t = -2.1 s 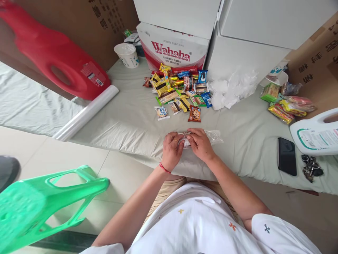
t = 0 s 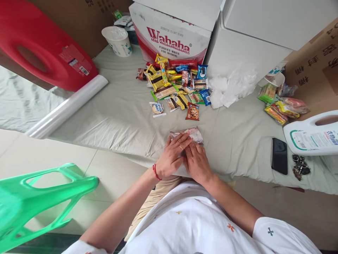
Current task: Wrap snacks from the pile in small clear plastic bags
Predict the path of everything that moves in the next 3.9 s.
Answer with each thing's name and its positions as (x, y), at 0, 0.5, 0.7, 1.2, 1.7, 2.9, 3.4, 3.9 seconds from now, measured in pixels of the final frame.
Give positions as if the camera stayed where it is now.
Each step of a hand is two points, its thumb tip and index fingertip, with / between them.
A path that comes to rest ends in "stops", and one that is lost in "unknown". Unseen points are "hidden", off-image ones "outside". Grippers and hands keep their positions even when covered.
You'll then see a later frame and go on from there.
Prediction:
red snack pack in clear plastic: (188, 138) (191, 137) (191, 138) (184, 142) (181, 155) (280, 105) (293, 86) (293, 86)
clear plastic bag: hidden hidden hidden hidden hidden hidden (232, 97) (228, 103)
left hand: (182, 154)/(194, 138) (191, 139)/(192, 131) (192, 144)/(190, 131) (182, 148)/(185, 125) (166, 145)/(177, 130) (179, 144)/(180, 138) (169, 141)/(167, 152) (174, 150)/(175, 153)
right hand: (184, 156)/(182, 142) (190, 163)/(184, 158) (200, 143)/(194, 136) (182, 147)/(177, 132) (182, 141)/(168, 148) (283, 103)/(279, 108) unknown

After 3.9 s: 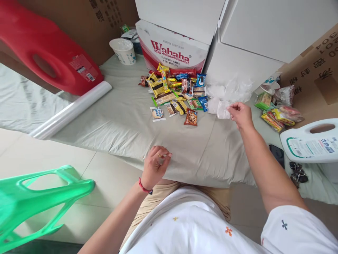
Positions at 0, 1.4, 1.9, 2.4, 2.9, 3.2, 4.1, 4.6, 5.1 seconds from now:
clear plastic bag: (224, 109) (193, 139) (190, 141) (184, 140) (188, 139) (193, 143) (190, 143) (185, 143) (187, 146)
left hand: (171, 154)/(172, 157) (176, 146)/(170, 149) (188, 147)/(184, 149) (179, 148)/(176, 148) (170, 146)/(167, 151) (165, 146)/(161, 151) (182, 146)/(177, 148) (198, 154)/(193, 159) (161, 155)/(161, 160)
right hand: (225, 108)/(228, 109) (204, 146)/(206, 147) (200, 149)/(203, 150) (196, 151)/(195, 143) (210, 141)/(210, 144) (212, 158)/(214, 164) (210, 159)/(209, 161) (202, 157)/(210, 144) (219, 153)/(217, 155)

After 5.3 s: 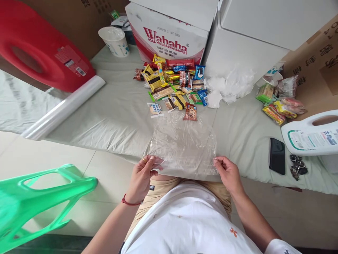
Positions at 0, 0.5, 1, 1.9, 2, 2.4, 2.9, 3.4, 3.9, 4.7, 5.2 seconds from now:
clear plastic bag: (183, 145) (188, 146) (190, 146) (181, 145) (182, 146) (186, 147) stops
yellow and green snack packets: (155, 83) (155, 83) (155, 83) (155, 83) (155, 83) (155, 83) (155, 83) (155, 83) (155, 83) (165, 72) (165, 95)
brown cookie packet: (191, 112) (191, 112) (191, 112) (191, 112) (191, 112) (191, 112) (197, 91) (202, 87) stops
left hand: (157, 156)/(158, 161) (165, 156)/(162, 157) (157, 157)/(157, 152) (175, 144)/(175, 131) (174, 142)/(173, 130) (169, 133)/(168, 121) stops
right hand: (215, 159)/(214, 161) (210, 158)/(210, 151) (186, 163)/(182, 165) (180, 149)/(175, 142) (190, 137)/(189, 127) (197, 114)/(199, 110) (188, 93)/(192, 90) (169, 96)/(167, 90) (177, 94)/(176, 82) (152, 74)/(159, 72) (166, 102)/(167, 91)

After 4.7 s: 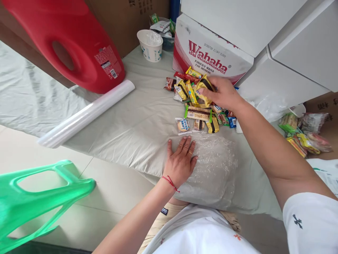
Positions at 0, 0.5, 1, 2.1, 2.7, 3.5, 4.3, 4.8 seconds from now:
clear plastic bag: (210, 169) (210, 169) (210, 169) (203, 168) (203, 169) (197, 170) (201, 172) (204, 171)
yellow and green snack packets: (204, 91) (194, 110) (217, 152) (210, 164) (207, 165) (206, 160) (210, 162) (209, 163)
left hand: (197, 157)/(197, 142) (197, 157)/(196, 143) (196, 156)/(195, 141) (195, 153)/(195, 140) (184, 156)/(183, 139) (184, 155)/(186, 158) (205, 175)/(216, 171) (204, 175)/(218, 174)
right hand: (196, 93)/(199, 89) (196, 119)/(198, 107) (215, 163)/(212, 146) (216, 146)/(218, 137) (218, 172)/(213, 178) (212, 178)/(207, 185) (223, 188)/(214, 191) (235, 168)/(230, 163)

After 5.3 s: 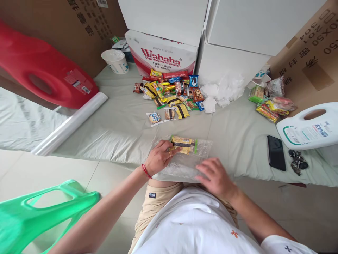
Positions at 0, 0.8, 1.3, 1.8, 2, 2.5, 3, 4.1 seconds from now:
clear plastic bag: (185, 157) (179, 152) (175, 150) (165, 144) (163, 144) (195, 143) (195, 144) (177, 143)
left hand: (173, 153)/(184, 149) (171, 150)/(186, 146) (167, 163)/(167, 156) (149, 139)/(146, 144) (149, 140)/(149, 136) (183, 146)/(187, 136) (184, 147)/(188, 137) (180, 150)/(184, 137)
right hand: (200, 174)/(197, 166) (186, 136)/(184, 138) (187, 137)/(184, 138) (187, 136)/(184, 139) (187, 137)/(185, 140) (205, 132)/(203, 134) (202, 135)/(203, 137) (173, 160)/(173, 144)

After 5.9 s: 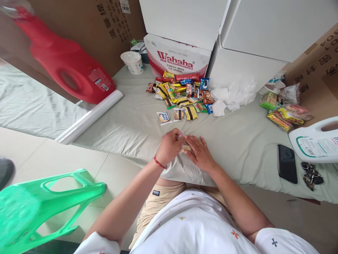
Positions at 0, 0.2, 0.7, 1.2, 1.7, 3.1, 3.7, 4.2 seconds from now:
clear plastic bag: (183, 144) (187, 144) (187, 143) (189, 145) (188, 147) (186, 153) (194, 152) (195, 147)
yellow and green snack packets: (186, 147) (187, 144) (186, 143) (188, 145) (188, 147) (186, 153) (194, 152) (195, 147)
left hand: (184, 136)/(182, 139) (191, 144)/(194, 146) (190, 149)/(194, 150) (191, 150)/(194, 139) (188, 153)/(193, 138) (187, 145)/(189, 135) (195, 148)/(195, 136) (202, 150)/(201, 146)
right hand: (186, 151)/(184, 138) (188, 152)/(193, 131) (193, 146)/(187, 138) (193, 150)/(192, 138) (191, 147)/(189, 134) (193, 153)/(187, 151) (198, 153)/(193, 152) (198, 153)/(197, 146)

